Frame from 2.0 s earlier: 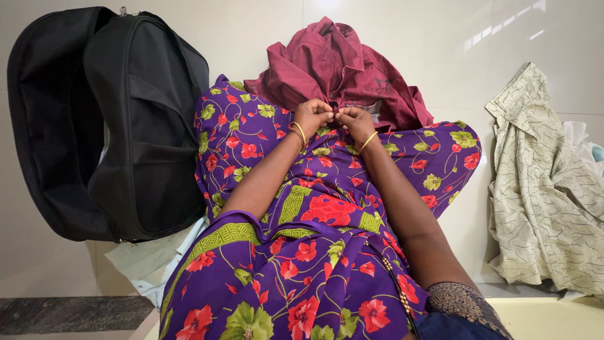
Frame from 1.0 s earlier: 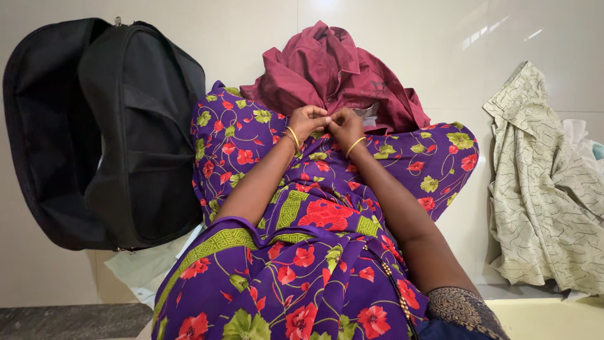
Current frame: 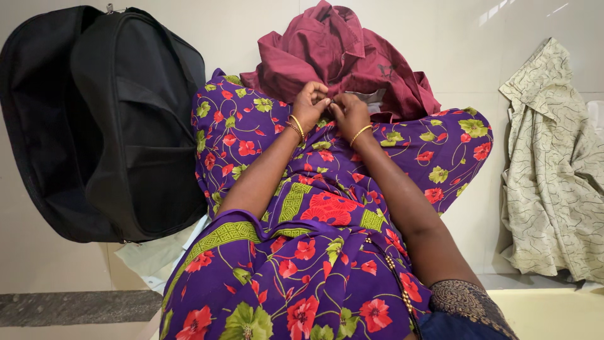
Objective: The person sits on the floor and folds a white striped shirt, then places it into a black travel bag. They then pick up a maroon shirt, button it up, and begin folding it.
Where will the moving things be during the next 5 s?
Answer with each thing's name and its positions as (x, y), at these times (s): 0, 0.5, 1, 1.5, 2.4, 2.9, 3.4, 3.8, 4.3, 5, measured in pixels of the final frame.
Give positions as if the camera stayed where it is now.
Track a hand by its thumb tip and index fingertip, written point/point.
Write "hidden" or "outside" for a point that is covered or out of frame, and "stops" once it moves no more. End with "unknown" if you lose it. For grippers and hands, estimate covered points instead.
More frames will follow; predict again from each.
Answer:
maroon button-up shirt: (338, 60) (335, 58) (341, 52) (360, 38) (358, 33) (360, 40) (360, 42) (363, 35) (363, 38) (360, 44)
left hand: (330, 100)/(326, 90) (329, 100)/(328, 90) (315, 87)/(316, 80) (310, 68)/(312, 56) (305, 48)/(305, 44) (331, 98)/(329, 92) (339, 70)/(341, 63) (339, 77)/(339, 72) (337, 78)/(337, 74) (339, 90)/(341, 87)
right hand: (332, 107)/(336, 101) (355, 59)/(371, 40) outside (381, 56)/(382, 47) (373, 65)/(376, 61) (350, 97)/(350, 90) (352, 78)/(358, 75) (344, 80)/(356, 74) (355, 79)/(357, 79) (345, 88)/(349, 89)

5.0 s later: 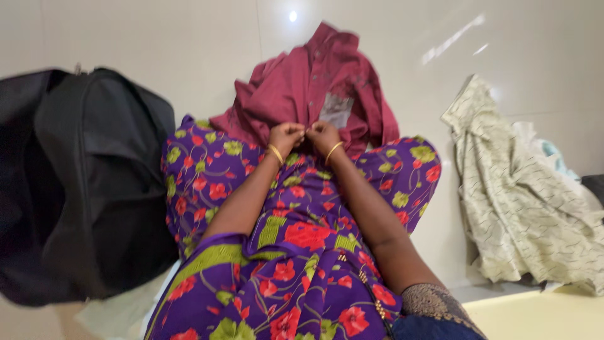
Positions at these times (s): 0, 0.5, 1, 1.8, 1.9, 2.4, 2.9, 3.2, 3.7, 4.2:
left hand: (302, 132)/(303, 129) (300, 131)/(299, 126) (297, 132)/(297, 128) (299, 127)/(299, 125) (299, 126)/(298, 122) (297, 120)/(294, 115) (294, 119)/(290, 115) (302, 112)/(299, 106) (285, 114)/(289, 107) (290, 134)/(288, 130)
right hand: (307, 130)/(311, 131) (307, 131)/(307, 132) (307, 132)/(305, 131) (303, 131)/(307, 130) (303, 131)/(306, 131) (303, 123)/(303, 123) (298, 122)/(302, 120) (309, 115)/(309, 114) (312, 136)/(321, 126) (299, 136)/(299, 132)

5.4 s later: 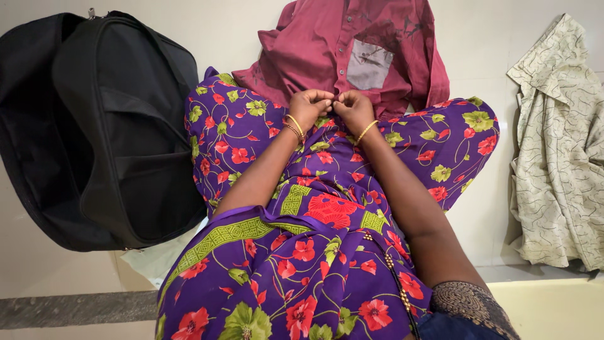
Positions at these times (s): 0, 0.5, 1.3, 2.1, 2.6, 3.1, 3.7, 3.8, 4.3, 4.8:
maroon button-up shirt: (349, 51) (349, 51) (348, 51) (347, 51) (339, 44) (344, 44) (345, 57) (342, 55) (338, 71) (341, 70)
left hand: (329, 102)/(331, 96) (329, 101)/(329, 95) (328, 100)/(329, 96) (329, 97)/(327, 89) (317, 78)/(316, 70) (295, 87)/(296, 83) (306, 87)/(310, 79) (316, 93)/(315, 86) (307, 113)/(316, 100) (317, 124)/(313, 118)
right hand: (335, 103)/(338, 101) (335, 101)/(335, 101) (333, 103)/(335, 102) (333, 100)/(333, 100) (327, 103)/(332, 88) (339, 101)/(340, 97) (361, 85)/(363, 79) (358, 85)/(358, 79) (352, 98)/(348, 96) (335, 110)/(334, 110)

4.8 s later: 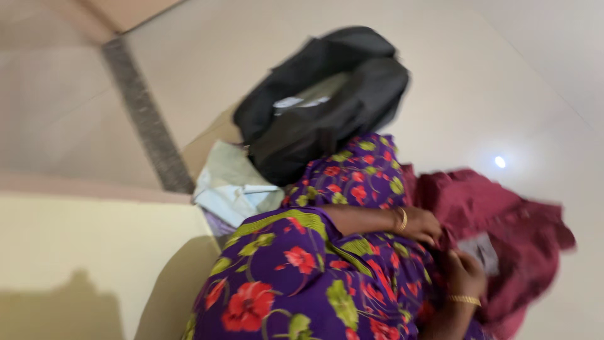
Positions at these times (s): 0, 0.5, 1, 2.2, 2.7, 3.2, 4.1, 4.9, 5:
maroon button-up shirt: (491, 238) (514, 236) (524, 239) (522, 242) (539, 249) (523, 256) (521, 255) (515, 258) (517, 258)
left hand: (432, 245)/(434, 239) (451, 226)/(451, 222) (452, 238)/(465, 234) (451, 249)/(462, 244) (489, 241)/(494, 237) (458, 269)/(464, 268) (458, 272)/(461, 269) (450, 272)/(455, 270) (452, 271)/(455, 271)
right hand: (452, 253)/(450, 251) (477, 262)/(477, 261) (482, 262)/(483, 257) (463, 275)/(465, 274) (517, 270)/(522, 274) (462, 279)/(465, 277) (465, 281)/(465, 280) (457, 277)/(459, 277) (458, 276)/(461, 279)

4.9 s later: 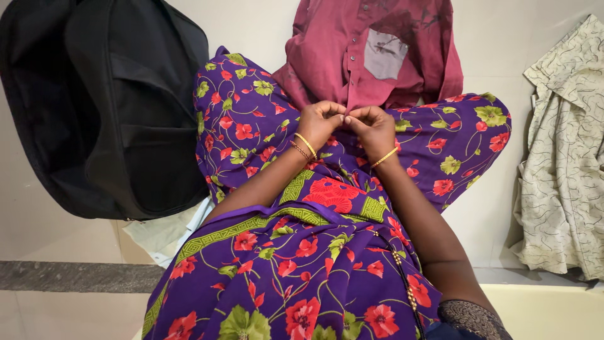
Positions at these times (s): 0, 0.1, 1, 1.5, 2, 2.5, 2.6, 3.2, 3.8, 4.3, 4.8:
maroon button-up shirt: (370, 51) (371, 51) (372, 52) (369, 41) (374, 39) (375, 37) (374, 37) (382, 45) (380, 38) (378, 32) (378, 26)
left hand: (344, 117)/(346, 111) (344, 116)/(346, 111) (345, 109)/(340, 99) (338, 121)/(340, 101) (21, 196)/outside outside outside outside (347, 107)/(344, 86) (318, 40)/(324, 39) (312, 6)/outside
right hand: (348, 117)/(351, 115) (348, 116)/(353, 115) (356, 111)/(353, 112) (350, 114)/(353, 108) (360, 120)/(362, 116) (360, 122)/(361, 117) (359, 121)/(360, 116) (357, 124)/(364, 116) (375, 83)/(371, 83) (401, 30)/(398, 40) (387, 20)/(382, 28)

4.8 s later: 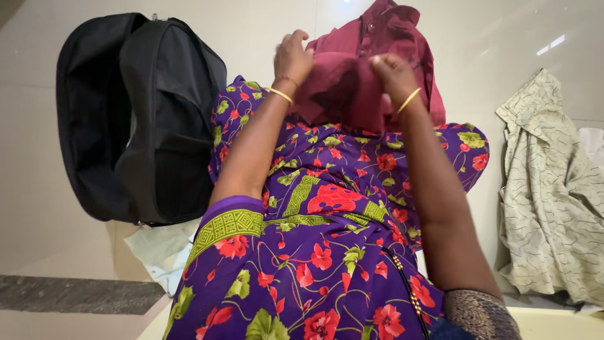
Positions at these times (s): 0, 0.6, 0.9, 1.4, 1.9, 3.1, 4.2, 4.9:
left hand: (314, 51)/(312, 41) (322, 79)/(322, 69) (316, 78)/(315, 73) (312, 89)/(315, 84) (320, 104)/(326, 97) (337, 118)/(337, 110) (335, 118)/(334, 114) (333, 120)/(331, 117)
right hand: (375, 64)/(371, 69) (357, 105)/(356, 100) (359, 97)/(358, 96) (355, 100)/(354, 97) (354, 102)/(352, 101) (342, 117)/(343, 116) stops

